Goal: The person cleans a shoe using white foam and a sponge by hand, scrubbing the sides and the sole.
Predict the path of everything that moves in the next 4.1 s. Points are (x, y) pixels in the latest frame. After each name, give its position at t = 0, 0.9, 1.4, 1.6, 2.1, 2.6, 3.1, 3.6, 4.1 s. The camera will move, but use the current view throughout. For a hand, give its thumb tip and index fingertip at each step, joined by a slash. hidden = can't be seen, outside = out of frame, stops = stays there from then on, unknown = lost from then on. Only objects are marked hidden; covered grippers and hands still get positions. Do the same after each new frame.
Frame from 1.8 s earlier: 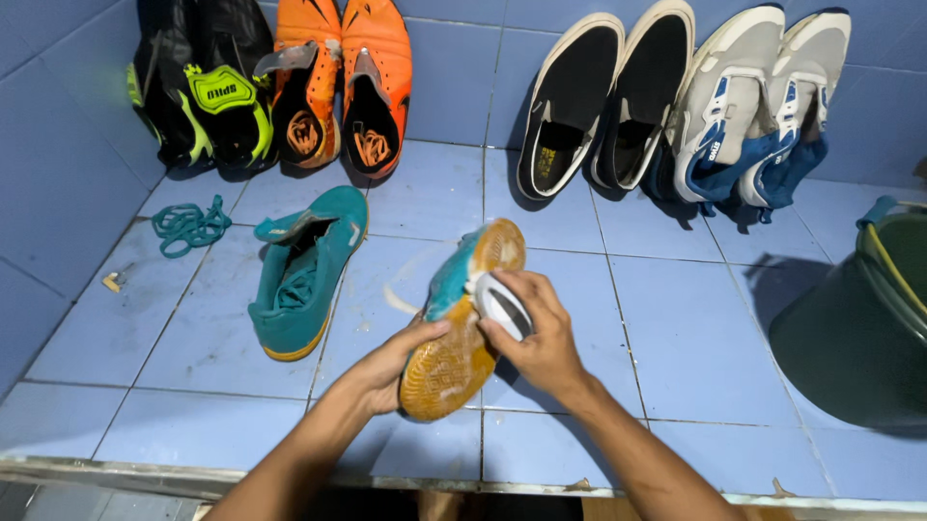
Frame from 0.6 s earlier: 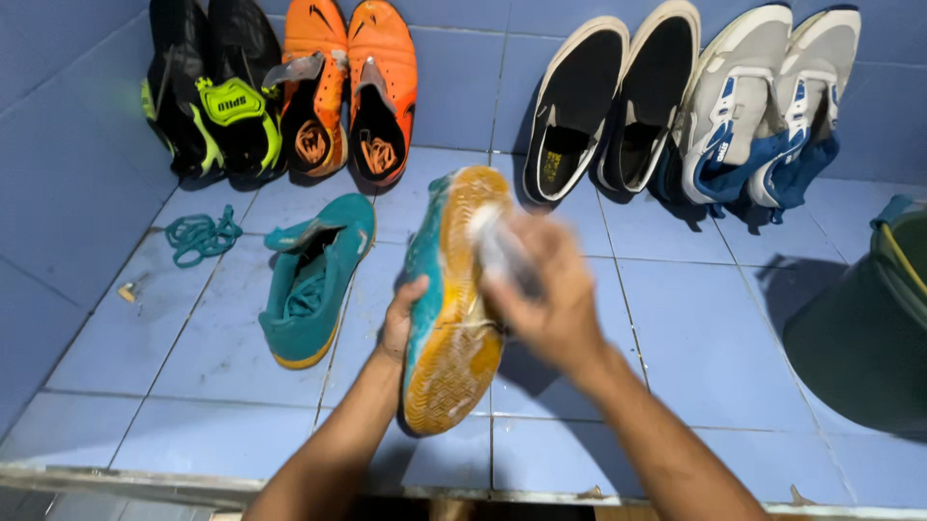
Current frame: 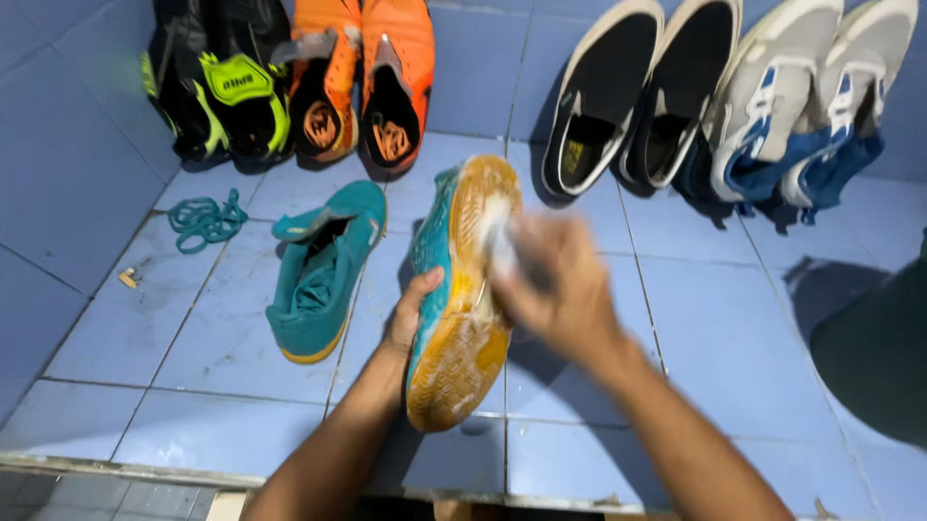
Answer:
teal sneaker with gum sole: (461, 294) (470, 293) (467, 301) (469, 303) (465, 314) (463, 313) (468, 317) (469, 318) (477, 316)
white and grey scrubber: (510, 252) (516, 233) (510, 268) (527, 246) (524, 252) (534, 250) (552, 232) (542, 276) (574, 220)
left hand: (446, 283)/(482, 273) (473, 291)/(501, 290) (471, 292)/(493, 291) (470, 299)/(494, 293) (474, 306)/(497, 299) (475, 323)/(494, 300) (488, 334)/(491, 330) (484, 338)/(488, 328) (500, 340)/(501, 325)
right hand: (497, 283)/(514, 231) (489, 260)/(525, 201) (483, 304)/(511, 246) (497, 276)/(530, 223) (501, 287)/(533, 231) (506, 277)/(537, 223) (524, 260)/(558, 199) (510, 307)/(537, 241) (546, 238)/(581, 185)

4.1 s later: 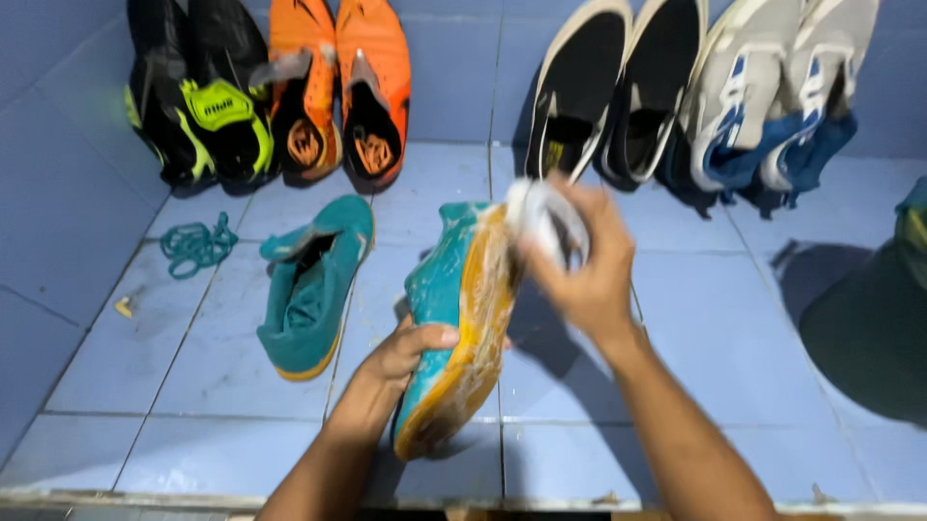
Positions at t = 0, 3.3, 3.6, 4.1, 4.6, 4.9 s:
white and grey scrubber: (547, 226) hidden (509, 275) (489, 297) (491, 265) (492, 274)
left hand: (482, 348)/(484, 333) (433, 299)/(489, 293) (446, 298)/(488, 292) (442, 301)/(475, 299) (455, 309)/(482, 310) (453, 306)/(481, 310)

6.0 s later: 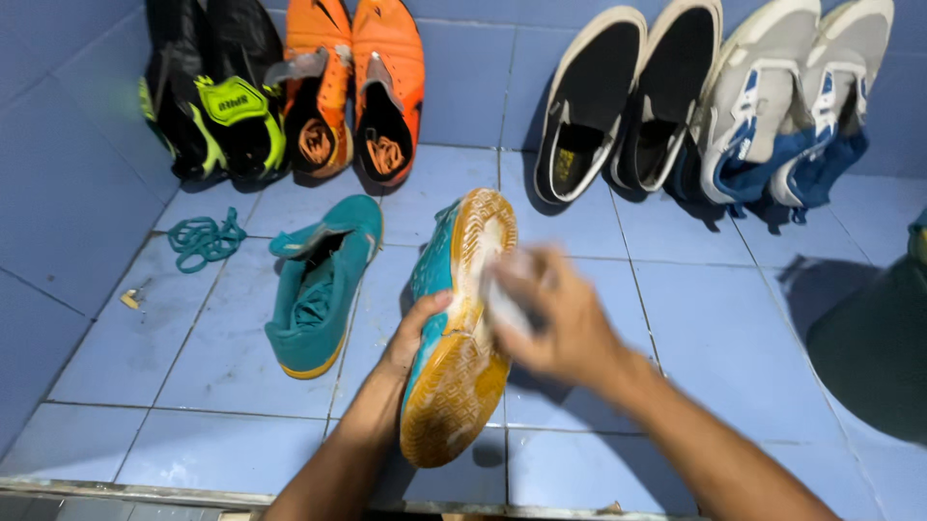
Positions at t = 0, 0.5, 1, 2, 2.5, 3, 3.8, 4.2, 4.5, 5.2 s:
teal sneaker with gum sole: (459, 326) (457, 322) (452, 320) (448, 311) (455, 321) (452, 315) (455, 321) (452, 319) (452, 317) (444, 310)
white and grey scrubber: (511, 300) (513, 300) (501, 322) (498, 326) (521, 268) (493, 338) (499, 280) (487, 304) (486, 302) (485, 368)
left hand: (460, 305)/(490, 304) (457, 305)/(487, 302) (455, 299)/(486, 293) (450, 305)/(479, 297) (454, 304)/(483, 289) (459, 305)/(488, 296) (456, 295)/(483, 296) (443, 294)/(484, 296) (442, 293)/(487, 286) (423, 288)/(480, 289)
right hand: (492, 327)/(490, 274) (492, 340)/(488, 289) (486, 340)/(486, 284) (482, 347)/(479, 304) (494, 311)/(492, 265) (474, 367)/(470, 316) (471, 332)/(471, 285) (468, 340)/(467, 291) (467, 344)/(467, 292) (474, 398)/(467, 353)

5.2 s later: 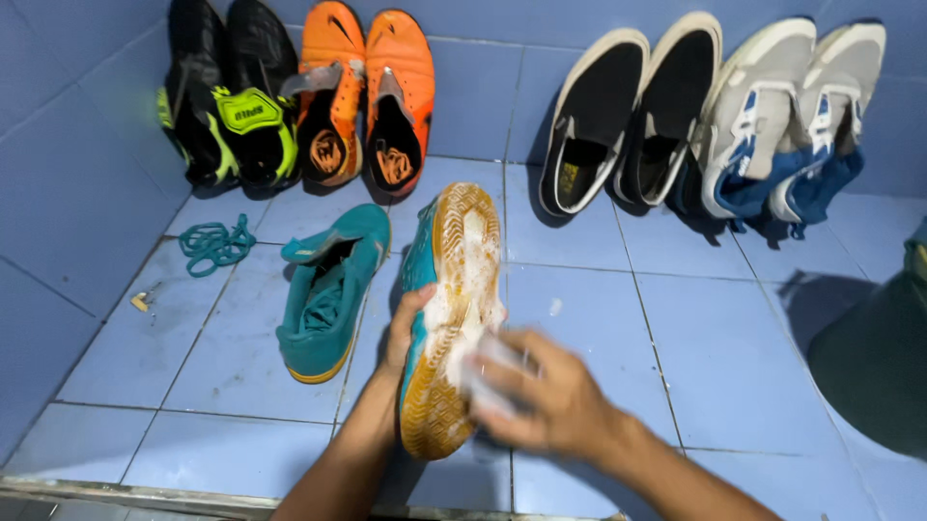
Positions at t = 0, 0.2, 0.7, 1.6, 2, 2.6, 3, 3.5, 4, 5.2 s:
white and grey scrubber: (494, 375) (515, 345) (489, 408) (454, 410) (476, 378) (492, 397) (510, 365) (501, 406) (495, 402) (460, 377)
right hand: (482, 404)/(476, 359) (491, 377)/(498, 346) (484, 442)/(478, 402) (450, 442)/(435, 408) (454, 427)/(444, 389) (476, 447)/(464, 411) (490, 416)/(487, 375) (491, 445)/(485, 406) (480, 449)/(481, 433) (449, 414)/(441, 370)

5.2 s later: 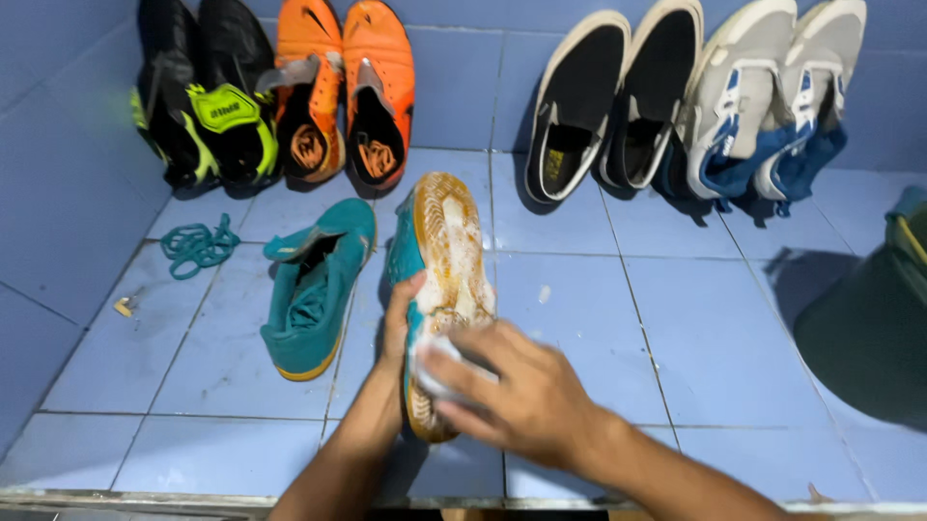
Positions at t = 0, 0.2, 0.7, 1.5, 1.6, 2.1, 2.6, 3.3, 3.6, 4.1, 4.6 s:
white and grey scrubber: (449, 369) (451, 427) (460, 449) (472, 440) (487, 433) (491, 428) (515, 387) (517, 381) (508, 372) (488, 378) (474, 357)
right hand: (439, 407)/(428, 363) (445, 474)/(424, 443) (462, 500)/(437, 479) (469, 465)/(471, 431) (488, 467)/(472, 459) (481, 438)/(484, 419) (502, 425)/(503, 390) (504, 419)/(495, 374) (496, 409)/(488, 362) (481, 407)/(474, 351) (461, 397)/(458, 340)

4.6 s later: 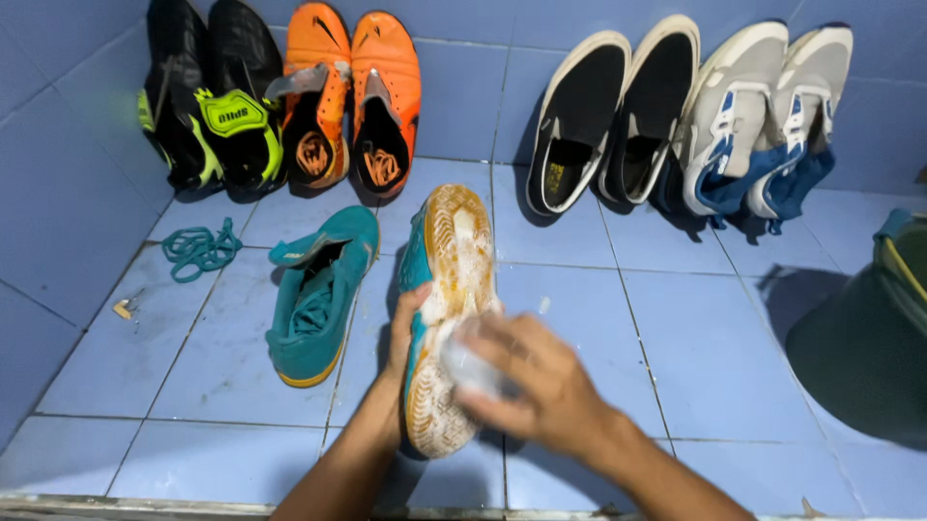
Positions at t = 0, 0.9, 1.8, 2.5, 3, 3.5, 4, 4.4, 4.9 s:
teal sneaker with gum sole: (450, 318) (461, 319) (467, 325) (462, 323) (459, 323) (466, 332) (469, 334) (474, 338) (478, 340)
white and grey scrubber: (479, 362) (487, 356) (518, 340) (530, 325) (523, 373) (547, 284) (559, 300) (573, 236) (579, 230)
left hand: (429, 294)/(483, 287) (460, 300)/(496, 301) (464, 314)/(498, 315) (446, 307)/(496, 306) (444, 311)/(497, 312) (458, 317)/(502, 319) (466, 327)/(505, 328) (473, 335)/(508, 330) (488, 338)/(510, 331)
right hand: (466, 401)/(465, 344) (469, 378)/(468, 322) (498, 365)/(503, 312) (512, 371)/(517, 308) (513, 405)/(508, 339) (525, 324)/(543, 273) (530, 330)/(545, 269) (546, 268)/(571, 207) (550, 261)/(572, 194)

